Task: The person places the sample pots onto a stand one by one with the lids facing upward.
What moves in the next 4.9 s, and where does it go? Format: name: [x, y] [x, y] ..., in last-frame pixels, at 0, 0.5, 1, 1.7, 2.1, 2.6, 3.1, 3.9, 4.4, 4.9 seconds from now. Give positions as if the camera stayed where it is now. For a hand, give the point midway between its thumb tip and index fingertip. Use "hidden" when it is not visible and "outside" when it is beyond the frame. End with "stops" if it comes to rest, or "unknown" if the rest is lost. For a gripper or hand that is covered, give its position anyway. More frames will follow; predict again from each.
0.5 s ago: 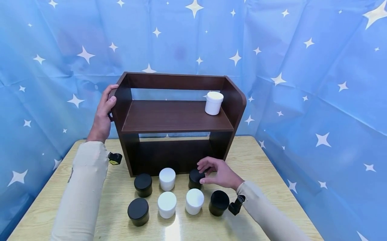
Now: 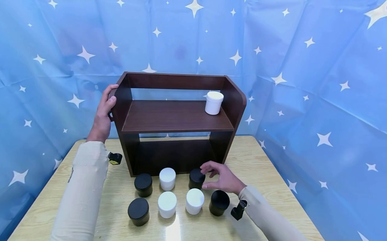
right hand: [205, 177] [207, 181] [210, 183] [211, 188] [211, 190] [214, 193] [214, 198] stops

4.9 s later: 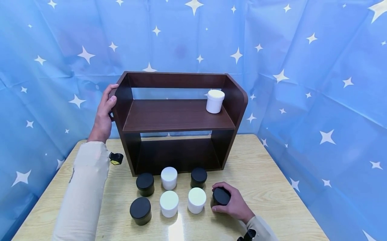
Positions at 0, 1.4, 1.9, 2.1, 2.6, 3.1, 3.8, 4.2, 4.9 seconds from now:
black sample pot: [221, 199] [221, 184] [222, 178] [221, 176] [221, 171] [223, 161] [223, 148] [222, 140] [222, 127]
right hand: [217, 198] [217, 182] [218, 176] [218, 174] [218, 167] [219, 157] [218, 143] [219, 135] [219, 120]

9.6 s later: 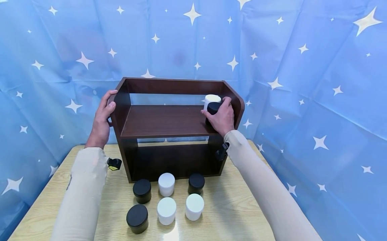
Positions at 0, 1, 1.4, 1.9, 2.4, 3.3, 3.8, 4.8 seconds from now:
right hand: [217, 104] [220, 97] [222, 102] [224, 108] [217, 127] [205, 166] [198, 180] [191, 197]

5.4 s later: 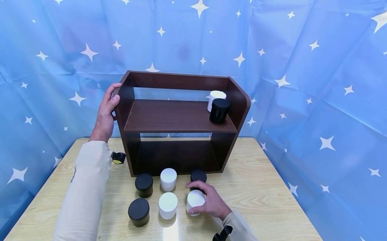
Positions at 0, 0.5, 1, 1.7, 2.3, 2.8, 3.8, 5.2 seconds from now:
white sample pot: [196, 202] [196, 202] [196, 202] [196, 202] [197, 202] [197, 201] [198, 197] [201, 186]
right hand: [192, 198] [192, 202] [192, 202] [193, 202] [193, 202] [194, 200] [195, 195] [198, 184]

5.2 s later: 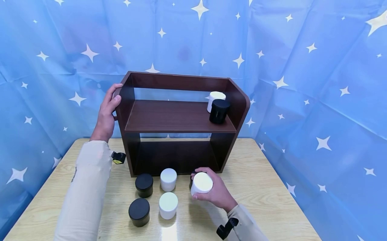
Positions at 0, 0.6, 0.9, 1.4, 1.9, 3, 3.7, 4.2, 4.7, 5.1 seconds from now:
white sample pot: [201, 185] [203, 181] [203, 179] [204, 175] [203, 171] [203, 166] [205, 163] [205, 160] [205, 156] [207, 150]
right hand: [198, 184] [200, 178] [200, 177] [200, 173] [200, 169] [200, 164] [201, 160] [201, 157] [202, 152] [204, 146]

